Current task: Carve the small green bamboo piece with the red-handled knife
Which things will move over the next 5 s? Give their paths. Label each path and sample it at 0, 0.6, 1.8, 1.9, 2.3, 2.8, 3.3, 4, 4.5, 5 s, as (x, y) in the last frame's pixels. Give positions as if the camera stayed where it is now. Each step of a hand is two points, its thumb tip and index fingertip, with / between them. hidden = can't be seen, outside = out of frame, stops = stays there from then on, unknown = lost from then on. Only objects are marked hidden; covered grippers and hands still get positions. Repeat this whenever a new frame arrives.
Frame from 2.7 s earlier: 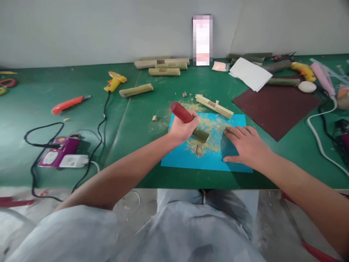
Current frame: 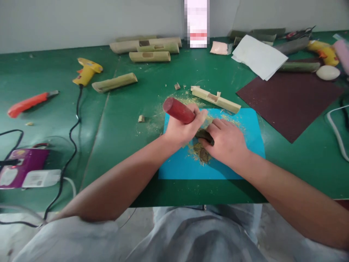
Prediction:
red-handled carving knife: (181, 112) (180, 110) (181, 103) (183, 106) (180, 104) (180, 108) (175, 107) (175, 108) (179, 111) (180, 111)
left hand: (205, 113)/(196, 124) (202, 112)/(196, 120) (200, 110)/(192, 121) (198, 109)/(192, 120) (202, 105)/(195, 119) (204, 106)/(194, 120) (200, 101)/(194, 119) (201, 101)/(194, 119) (204, 106)/(197, 120) (202, 108)/(197, 120)

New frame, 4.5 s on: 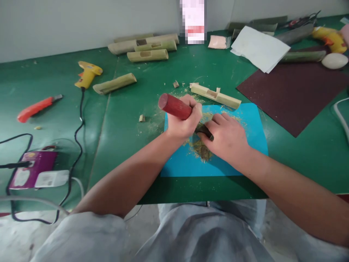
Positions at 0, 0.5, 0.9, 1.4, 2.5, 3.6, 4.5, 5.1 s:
red-handled carving knife: (178, 108) (178, 109) (178, 105) (176, 104) (176, 103) (179, 102) (175, 108) (173, 108)
small green bamboo piece: (201, 129) (200, 131) (197, 136) (199, 133) (201, 131) (198, 136) (199, 135) (201, 132)
right hand: (202, 131)/(207, 132) (201, 132)/(205, 133) (197, 136)/(200, 136) (199, 135)/(203, 135) (202, 134)/(207, 134) (199, 137)/(201, 138) (199, 138)/(202, 138) (203, 136)/(208, 136)

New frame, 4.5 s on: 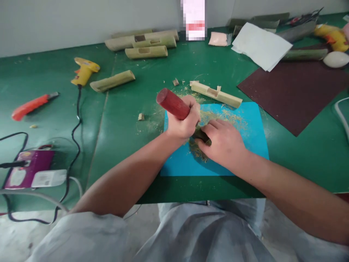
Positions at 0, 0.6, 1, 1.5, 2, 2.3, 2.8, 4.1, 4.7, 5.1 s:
red-handled carving knife: (176, 106) (174, 107) (177, 109) (180, 99) (178, 106) (178, 107) (178, 107) (167, 105) (176, 106) (178, 105)
small green bamboo piece: (199, 134) (202, 131) (203, 132) (204, 127) (207, 127) (207, 127) (207, 127) (201, 127) stops
left hand: (202, 101)/(195, 120) (200, 99)/(195, 117) (205, 103)/(197, 117) (207, 117)/(200, 115) (207, 124)/(203, 117) (206, 124)/(202, 118) (207, 125)/(203, 121) (196, 115)/(191, 122) (209, 115)/(201, 116) (210, 120)/(201, 118)
right hand: (199, 137)/(203, 137) (203, 135)/(209, 135) (206, 134)/(207, 132) (215, 130)/(211, 127) (218, 129)/(212, 126) (218, 129)/(212, 126) (213, 129)/(211, 126) stops

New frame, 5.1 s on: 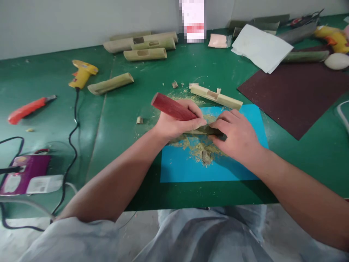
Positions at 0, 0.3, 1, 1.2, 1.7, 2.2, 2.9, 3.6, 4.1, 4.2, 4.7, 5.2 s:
red-handled carving knife: (177, 109) (176, 110) (172, 111) (167, 112) (166, 113) (166, 107) (181, 109) (181, 113) (181, 111) (181, 111) (183, 118) (182, 119)
left hand: (210, 124)/(200, 122) (209, 123)/(200, 122) (200, 121)/(194, 125) (197, 120)/(189, 126) (197, 118)/(188, 125) (198, 114)/(188, 123) (209, 110)/(202, 116) (206, 115)/(198, 125) (203, 113)/(197, 123) (203, 112)/(198, 123) (207, 117)/(200, 124) (205, 117)/(199, 124)

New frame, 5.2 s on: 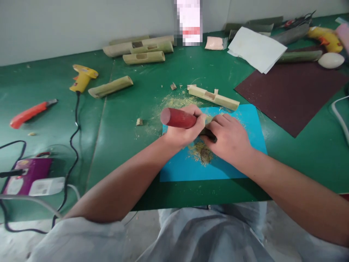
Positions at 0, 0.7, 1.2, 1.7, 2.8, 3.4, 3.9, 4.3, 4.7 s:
red-handled carving knife: (181, 119) (180, 123) (178, 120) (179, 125) (173, 116) (176, 119) (174, 117) (175, 119) (176, 119)
left hand: (203, 117)/(198, 124) (203, 119)/(197, 126) (202, 117)/(194, 125) (205, 122)/(198, 128) (195, 123)/(191, 131) (201, 119)/(195, 129) (200, 120)/(195, 131) (200, 122)/(196, 133) (206, 119)/(201, 125)
right hand: (205, 132)/(209, 134) (204, 133)/(207, 133) (204, 133)/(206, 133) (204, 133)/(206, 132) (200, 137)/(204, 136) (202, 136)/(205, 135) stops

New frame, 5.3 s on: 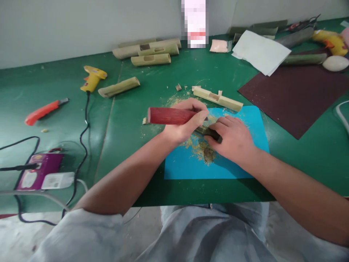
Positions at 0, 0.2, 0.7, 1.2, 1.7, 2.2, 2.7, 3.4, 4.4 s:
red-handled carving knife: (176, 116) (167, 108) (170, 137) (178, 142) (178, 142) (179, 145) (180, 146) (179, 143) (179, 133)
small green bamboo piece: (205, 131) (201, 130) (206, 136) (210, 135) stops
left hand: (206, 112)/(205, 118) (204, 104)/(199, 106) (197, 142)/(201, 133) (200, 147)/(204, 138) (199, 142)/(203, 137) (201, 146)/(205, 140) (200, 147)/(206, 141) (201, 145)/(207, 140) (205, 133)/(205, 133)
right hand: (207, 134)/(211, 133) (211, 135)/(212, 132) (215, 137)/(212, 136) (214, 138)/(212, 134) (213, 139)/(212, 134) (214, 138)/(212, 135) (213, 138)/(212, 136) (213, 137)/(211, 135) (206, 137)/(208, 133)

